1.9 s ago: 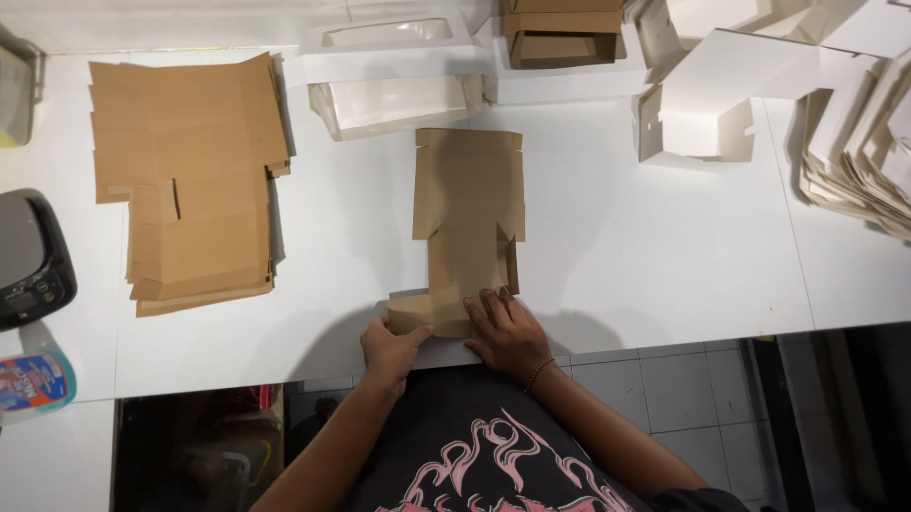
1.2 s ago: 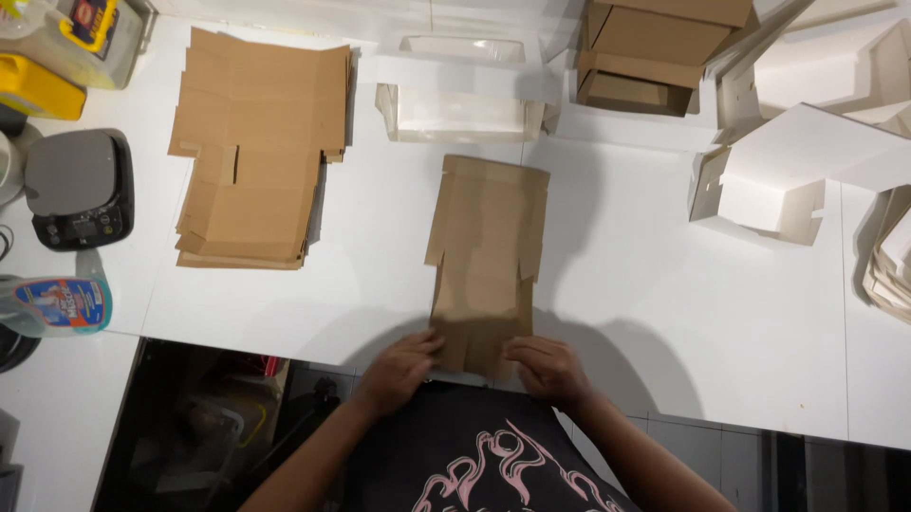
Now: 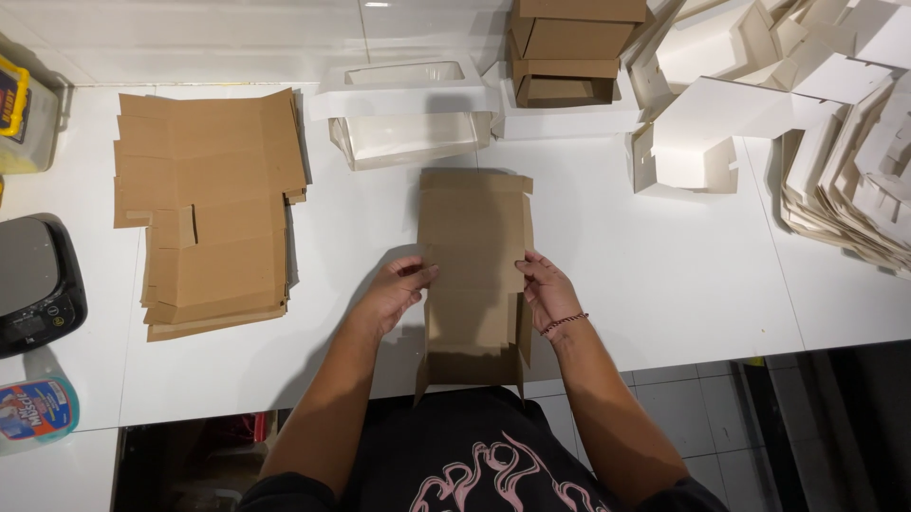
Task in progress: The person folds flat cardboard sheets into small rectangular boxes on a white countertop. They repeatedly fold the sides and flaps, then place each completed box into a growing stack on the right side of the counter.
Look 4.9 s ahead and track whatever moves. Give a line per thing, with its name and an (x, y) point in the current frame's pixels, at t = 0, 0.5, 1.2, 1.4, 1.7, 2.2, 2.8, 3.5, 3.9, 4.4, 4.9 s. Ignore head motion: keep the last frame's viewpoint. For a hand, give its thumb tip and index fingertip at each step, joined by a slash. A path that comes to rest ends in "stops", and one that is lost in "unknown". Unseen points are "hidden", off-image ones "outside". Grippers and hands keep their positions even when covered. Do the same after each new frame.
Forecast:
brown cardboard box blank: (474, 282) (463, 298) (466, 300) (468, 296) (467, 293) (464, 297) (473, 301) (478, 296) stops
left hand: (441, 271)/(424, 264) (426, 282)/(427, 292) (437, 291)/(435, 279) (439, 287)/(437, 285) (442, 276)/(433, 255) (455, 224)/(420, 208) (439, 238)/(429, 229) (460, 242)/(451, 206) (454, 214)/(447, 215) (442, 194)/(433, 197) (467, 195)/(453, 205)
right hand: (518, 265)/(526, 255) (495, 279)/(502, 277) (500, 296)/(499, 280) (502, 293)/(498, 285) (505, 280)/(512, 276) (498, 277)/(507, 262) (517, 243)/(528, 232) (509, 245)/(513, 218) (513, 227)/(523, 223) (526, 206)/(538, 202) (507, 195)/(507, 198)

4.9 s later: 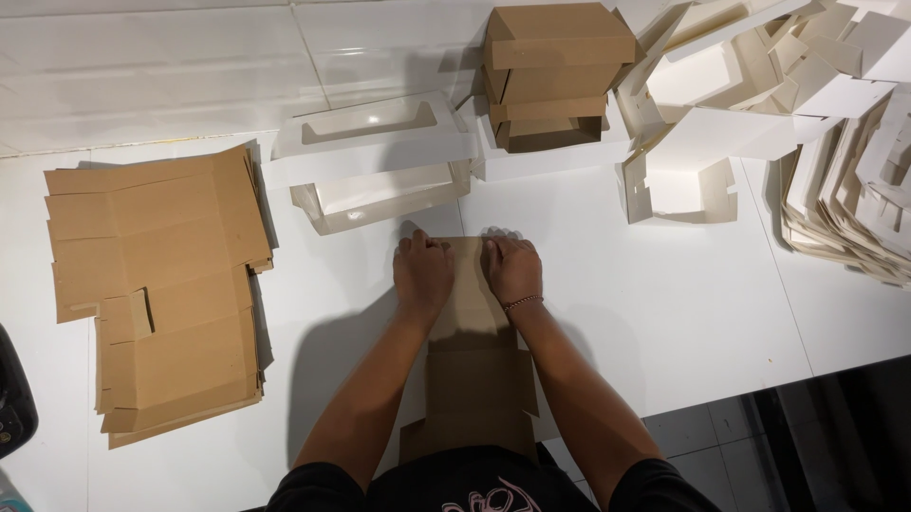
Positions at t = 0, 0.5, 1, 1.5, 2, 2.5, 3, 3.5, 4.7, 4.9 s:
brown cardboard box blank: (470, 346) (455, 347) (451, 353) (473, 352) (470, 330) (470, 361) (461, 380) (469, 385) (473, 417) (471, 427)
left hand: (448, 247)/(434, 256) (385, 395)/(363, 369) (416, 475)/(393, 435) (423, 436)/(416, 452) (419, 384)/(397, 382) (424, 415)/(419, 425) (441, 432)/(409, 376) (437, 415)/(427, 401) (419, 405)/(407, 366) (412, 405)/(425, 370)
right hand: (492, 242)/(491, 243) (542, 397)/(542, 374) (515, 445)/(517, 441) (523, 419)/(521, 396) (516, 365)/(538, 340) (510, 411)/(516, 411) (511, 437)/(513, 382) (511, 390)/(504, 380) (533, 404)/(519, 379) (541, 404)/(522, 388)

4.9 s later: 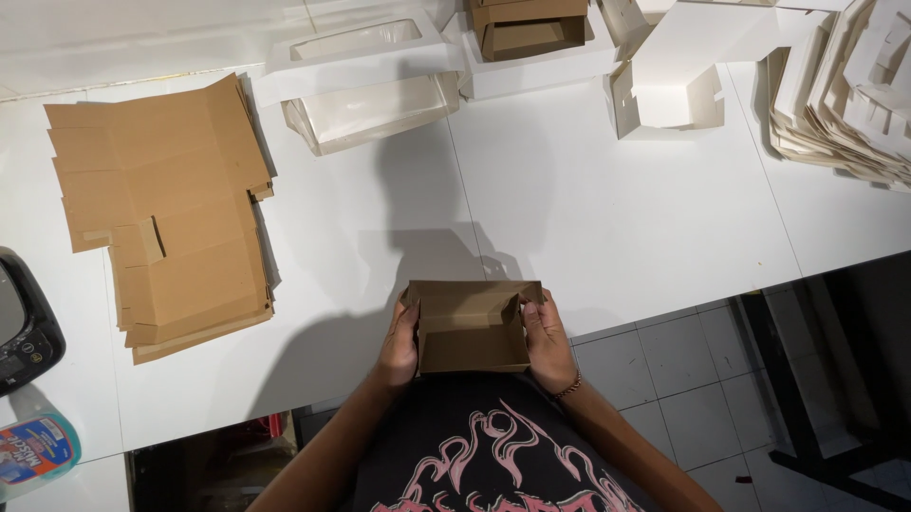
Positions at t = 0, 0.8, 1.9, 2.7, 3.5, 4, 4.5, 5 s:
brown cardboard box blank: (471, 326) (474, 328) (472, 327) (454, 242) (377, 18) stops
brown cardboard box blank: (168, 215) (168, 215) (168, 215) (168, 215) (168, 215) (183, 209) (196, 210) (110, 251)
left hand: (414, 305)/(425, 278) (431, 319)/(435, 289) (438, 336)/(433, 294) (427, 295)/(371, 241) (203, 378)/(174, 362) (183, 278)/(138, 273) (129, 237)/(142, 242) (9, 317)/(67, 330)
right hand: (536, 302)/(518, 290) (527, 314)/(517, 299) (517, 333)/(503, 296) (512, 221)/(486, 221) (384, 55)/(427, 17) (415, 337)/(434, 307) (438, 350)/(449, 327) (390, 393)/(404, 342)

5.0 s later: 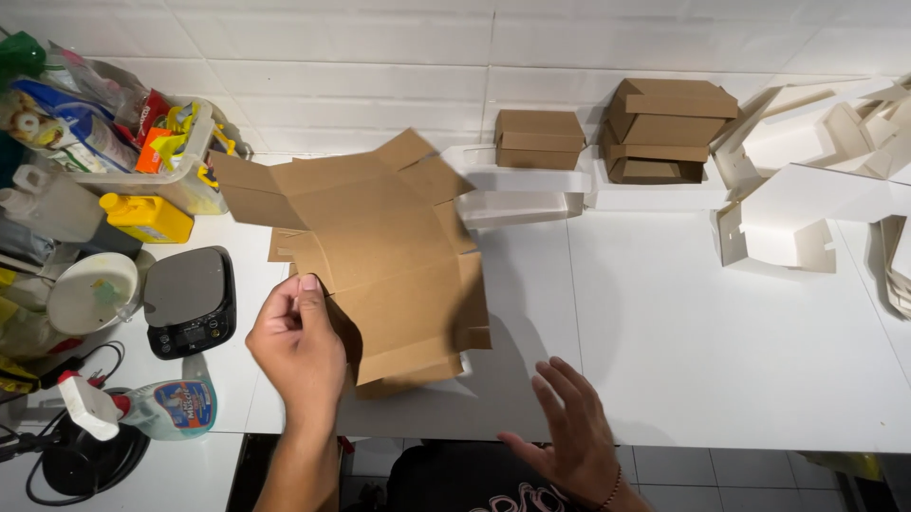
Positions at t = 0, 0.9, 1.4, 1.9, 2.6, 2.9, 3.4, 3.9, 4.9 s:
brown cardboard box blank: (373, 253) (612, 367) (587, 363) (588, 362) (591, 359) (592, 359) (592, 365) (598, 359) (570, 357)
flat brown cardboard sheet: (391, 284) (324, 281) stops
left hand: (304, 280)/(324, 300) (416, 358)/(413, 336) (682, 412)/(686, 360) (665, 406)/(686, 350) (680, 425)/(689, 353) (680, 425)/(683, 346) (667, 404)/(676, 342) (641, 413)/(638, 345) (568, 357)/(570, 315)
right hand: (500, 432)/(537, 380) (738, 395)/(733, 402) (688, 387)/(703, 378) (670, 394)/(683, 372) (652, 396)/(682, 366) (659, 392)/(695, 369) (688, 420)/(693, 417) (707, 367)/(667, 353) (588, 401)/(624, 364)

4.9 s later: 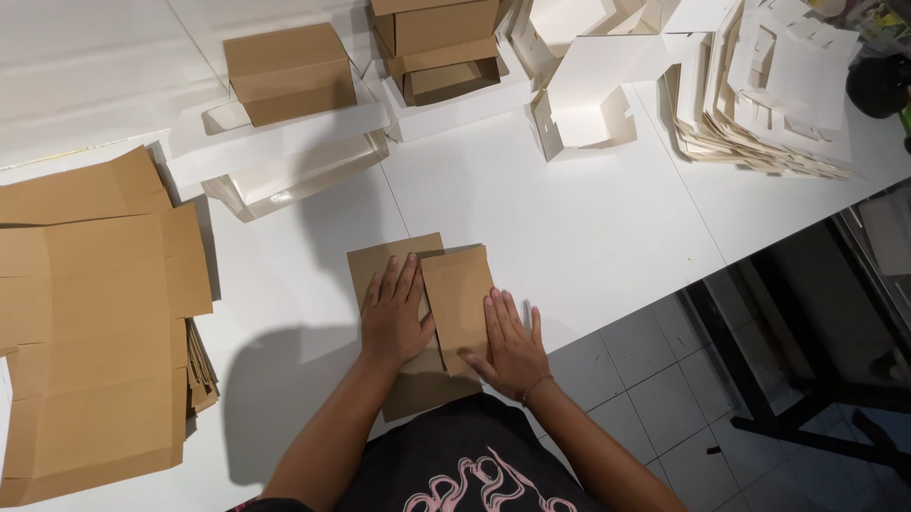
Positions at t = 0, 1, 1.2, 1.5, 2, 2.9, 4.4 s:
brown cardboard box blank: (431, 316) (426, 318) (417, 326) (407, 321) (404, 319) (434, 297) (436, 261)
left hand: (431, 314)/(420, 268) (413, 347)/(421, 292) (378, 277)/(407, 278) (394, 271)/(403, 269) (412, 286)/(396, 267) (365, 326)/(327, 306) (428, 306)/(411, 287)
right hand: (461, 354)/(486, 299) (504, 327)/(472, 295) (445, 326)/(447, 279) (424, 321)/(440, 277) (443, 383)/(455, 319) (496, 304)/(529, 291) (432, 311)/(463, 265)

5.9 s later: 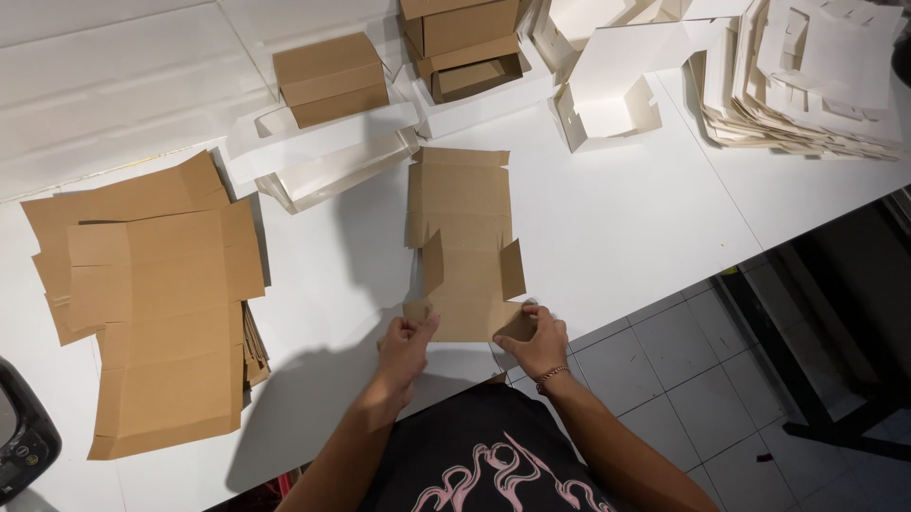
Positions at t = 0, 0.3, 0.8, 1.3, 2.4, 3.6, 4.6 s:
brown cardboard box blank: (464, 249) (474, 245) (463, 244) (474, 247) (484, 245) (483, 232) (477, 294)
left hand: (436, 318)/(420, 326) (424, 316)/(428, 327) (430, 336)/(416, 328) (465, 351)/(454, 309) (454, 349)/(437, 292) (467, 284)/(461, 251) (431, 279)/(436, 241)
right hand: (495, 341)/(527, 311) (500, 341)/(528, 328) (522, 323)/(540, 314) (465, 356)/(475, 313) (490, 336)/(497, 300) (477, 359)/(495, 288) (542, 315)/(560, 291)

